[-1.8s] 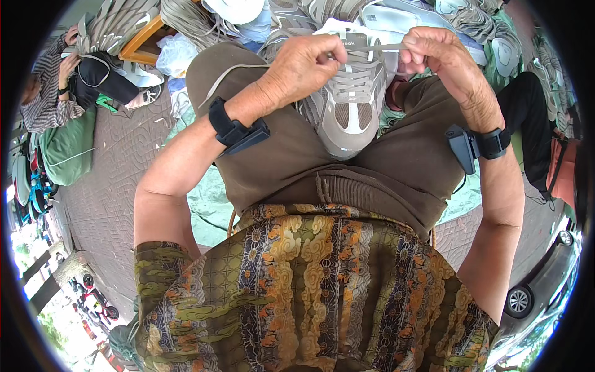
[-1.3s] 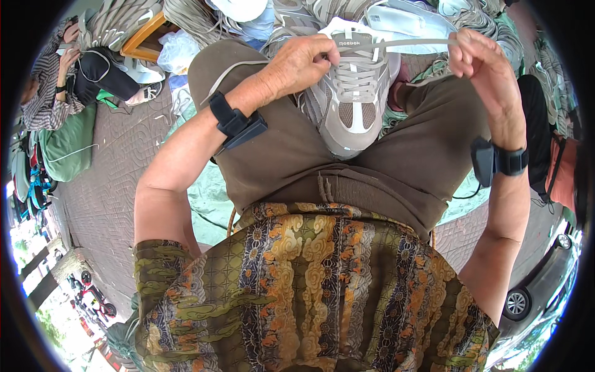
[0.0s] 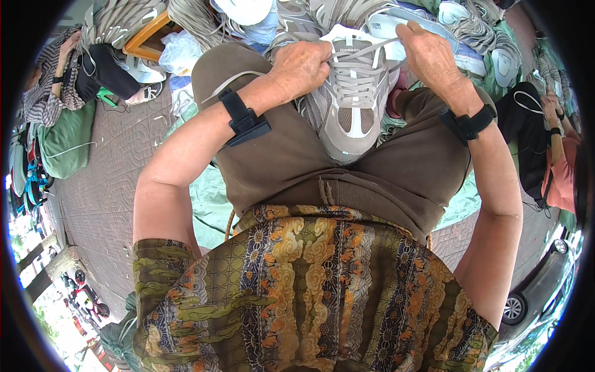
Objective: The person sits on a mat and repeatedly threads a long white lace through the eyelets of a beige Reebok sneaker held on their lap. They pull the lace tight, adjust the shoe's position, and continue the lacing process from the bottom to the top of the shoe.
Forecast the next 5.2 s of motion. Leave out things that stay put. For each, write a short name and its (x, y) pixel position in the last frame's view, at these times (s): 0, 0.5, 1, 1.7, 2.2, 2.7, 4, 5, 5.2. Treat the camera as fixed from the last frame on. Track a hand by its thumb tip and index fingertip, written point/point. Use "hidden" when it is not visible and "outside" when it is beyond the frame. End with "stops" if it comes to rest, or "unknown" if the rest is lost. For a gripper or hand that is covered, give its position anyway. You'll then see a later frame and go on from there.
left hand: (325, 64)/(321, 58) (260, 57)/(266, 51) (177, 72)/(178, 69) (186, 60)/(191, 50) (314, 49)/(317, 44) (323, 57)/(324, 53) (325, 52)/(324, 50) (325, 48)/(323, 48) (324, 55)/(321, 55)
right hand: (412, 44)/(406, 35) (464, 56)/(460, 49) (494, 84)/(492, 81) (391, 60)/(386, 58) (391, 63)/(389, 61) (387, 67)/(384, 58) (394, 61)/(387, 54) (379, 38)/(378, 35) (438, 36)/(434, 32)

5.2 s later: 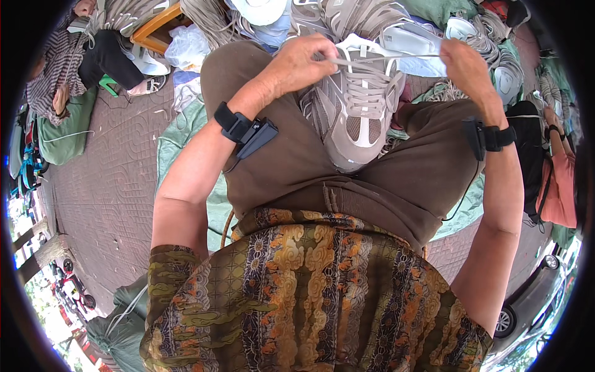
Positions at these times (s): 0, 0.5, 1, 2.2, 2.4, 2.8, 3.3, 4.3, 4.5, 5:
laced beige sneaker upper: (363, 104) (360, 106) (360, 110) (358, 107) (358, 107) (358, 106) (358, 93) (356, 51) (380, 57) (394, 41)
flat beige shoelace: (367, 79) (364, 87) (365, 89) (363, 80) (362, 78) (362, 79) (361, 77) (356, 44) (373, 42) hidden
stack of beige sneaker uppers: (324, 82) (324, 82) (324, 82) (324, 82) (324, 82) (324, 82) (324, 82) (339, 71) (348, 72) (359, 79)
left hand: (337, 63)/(333, 63) (341, 52)/(350, 52) (379, 60)/(376, 62) (275, 53)/(272, 50) (246, 50)/(244, 50) (235, 58)/(234, 56) (371, 26)/(375, 10) (330, 9)/outside (325, 9)/outside (351, 38)/(363, 5)
right hand: (448, 53)/(445, 49) (436, 57)/(430, 46) (401, 72)/(402, 63) (396, 67)/(389, 67) (394, 66)/(388, 65) (391, 84)/(391, 66) (348, 162)/(338, 140) (391, 100)/(379, 79) (444, 93)/(433, 66) (438, 52)/(441, 50)

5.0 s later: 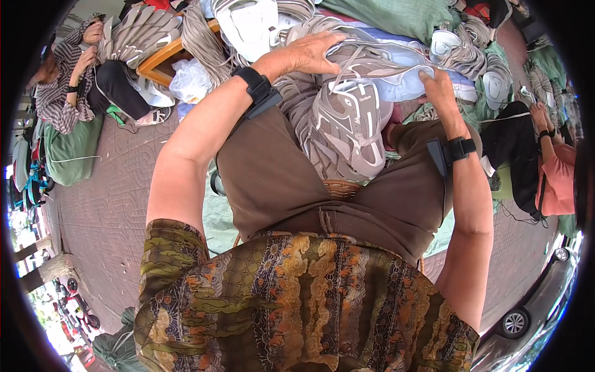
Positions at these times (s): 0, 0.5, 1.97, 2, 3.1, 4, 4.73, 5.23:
stack of beige sneaker uppers: (342, 112) (347, 111) (344, 114) (344, 114) (337, 115) (343, 106) (382, 120) (381, 109)
left hand: (336, 70)/(345, 36) (351, 76)/(352, 49) (329, 109)/(325, 102) (329, 109)/(324, 101) (311, 97)/(313, 93) (308, 26)/(317, 36) (367, 57)/(365, 62) (349, 65)/(343, 68)
right hand: (419, 71)/(423, 68) (416, 76)/(419, 74) (388, 77)/(389, 73) (387, 77)/(389, 74) (369, 116)/(363, 119) (386, 80)/(363, 89) (433, 138)/(421, 122) (406, 131)/(401, 107)

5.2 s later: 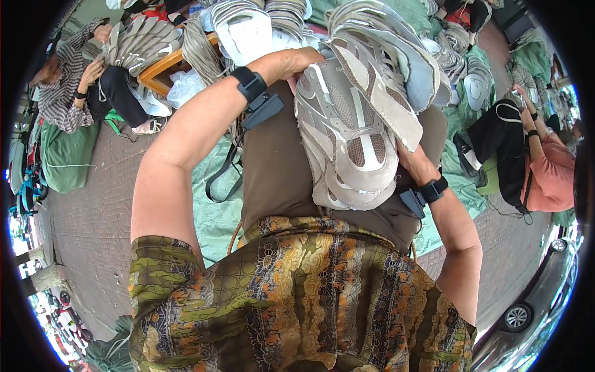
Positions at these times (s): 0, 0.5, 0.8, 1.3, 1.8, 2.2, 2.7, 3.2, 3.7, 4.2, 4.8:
stack of beige sneaker uppers: (363, 107) (349, 108) (334, 113) (343, 103) (363, 103) (366, 91) (371, 92) (370, 90) (371, 96) (369, 89) (367, 92)
left hand: (334, 73)/(329, 77) (311, 61)/(315, 63) (297, 53)/(302, 59) (306, 44)/(315, 51) (315, 37)/(314, 48) (325, 60)/(330, 58) (345, 54)/(351, 58) (355, 61)/(353, 57) (347, 50)/(350, 43) (321, 37)/(327, 38) (331, 41)/(335, 50)
right hand: (386, 125)/(381, 106) (388, 119)/(371, 111) (380, 114)/(362, 115) (392, 99)/(379, 101) (405, 90)/(387, 87) (401, 88)/(391, 83) (414, 135)/(407, 115) (430, 53)/(427, 48) (421, 79)/(421, 68) (414, 109)/(412, 93) (407, 89)/(399, 77)

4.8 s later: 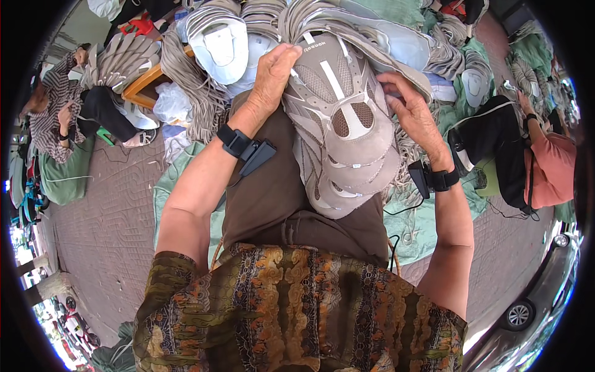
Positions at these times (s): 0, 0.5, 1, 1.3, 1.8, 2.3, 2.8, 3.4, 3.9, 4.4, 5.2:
stack of beige sneaker uppers: (342, 102) (345, 109) (346, 103) (344, 105) (344, 106) (347, 105) (343, 114) (344, 116) (338, 111) (336, 116) (349, 118)
left hand: (297, 48)/(305, 57) (330, 39)/(323, 47) (326, 39)/(323, 45) (328, 41)/(324, 47) (327, 41)/(323, 49) (319, 47)/(315, 52) (313, 57)/(308, 60) (319, 51)/(313, 56) (291, 58)/(294, 65) (282, 61)/(285, 69) (336, 138)/(367, 132)
right hand: (390, 94)/(380, 81) (355, 145)/(344, 131) (367, 118)/(360, 108) (360, 126)/(357, 121) (361, 123)/(358, 113) (386, 149)/(398, 127) (375, 173)/(380, 157) (371, 173)/(376, 167) (372, 149)/(382, 141) (369, 172)/(383, 158) (361, 177)/(374, 166)

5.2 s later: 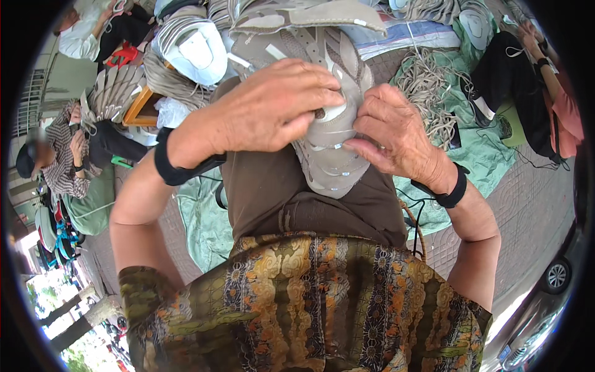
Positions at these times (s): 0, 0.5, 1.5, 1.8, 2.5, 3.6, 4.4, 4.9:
stack of beige sneaker uppers: (321, 84) (317, 99) (321, 100) (325, 94) (330, 67) (338, 87) (318, 83) (342, 82)
loose beige shoelace: hidden hidden hidden hidden hidden (409, 143) (404, 131) (407, 132)
left hand: (309, 109)/(343, 94) (368, 80)/(372, 75) (382, 55)/(358, 51) (378, 71)/(389, 61) (282, 20)/(293, 19) (325, 4)/(305, 1) (270, 18)/(267, 8) (243, 81)/(247, 57)
right hand: (354, 146)/(364, 131) (352, 148)/(361, 133) (371, 114)/(373, 106) (390, 88)/(385, 82) outside (404, 146)/(407, 145) (401, 133)/(402, 129) (408, 128)/(406, 129)

